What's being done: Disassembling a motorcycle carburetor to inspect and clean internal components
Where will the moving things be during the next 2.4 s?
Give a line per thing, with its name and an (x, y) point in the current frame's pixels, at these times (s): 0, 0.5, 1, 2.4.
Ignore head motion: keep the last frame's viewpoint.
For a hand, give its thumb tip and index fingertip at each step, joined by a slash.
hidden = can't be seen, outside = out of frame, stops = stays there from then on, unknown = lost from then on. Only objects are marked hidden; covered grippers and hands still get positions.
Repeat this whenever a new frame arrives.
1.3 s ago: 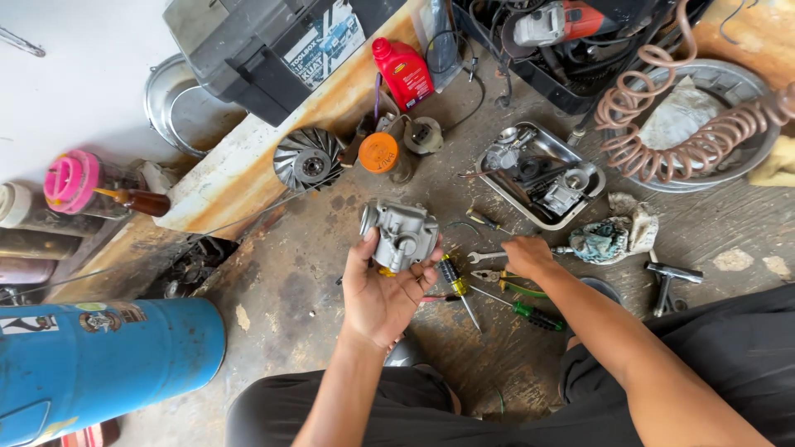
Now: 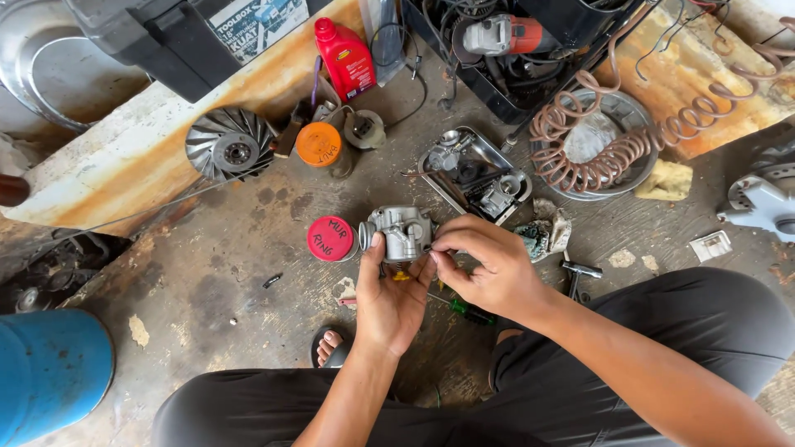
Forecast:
silver motorcycle carburetor: (399, 235) (380, 235) (347, 242) (370, 237)
green and black screwdriver: (462, 307) (462, 307) (447, 309) (528, 192)
left hand: (370, 237)/(401, 234) (352, 236)/(383, 232) (312, 243)/(348, 237) (339, 232)/(372, 239)
right hand: (434, 250)/(435, 250) (470, 228)/(457, 221) (452, 325)/(435, 300) (475, 222)/(456, 196)

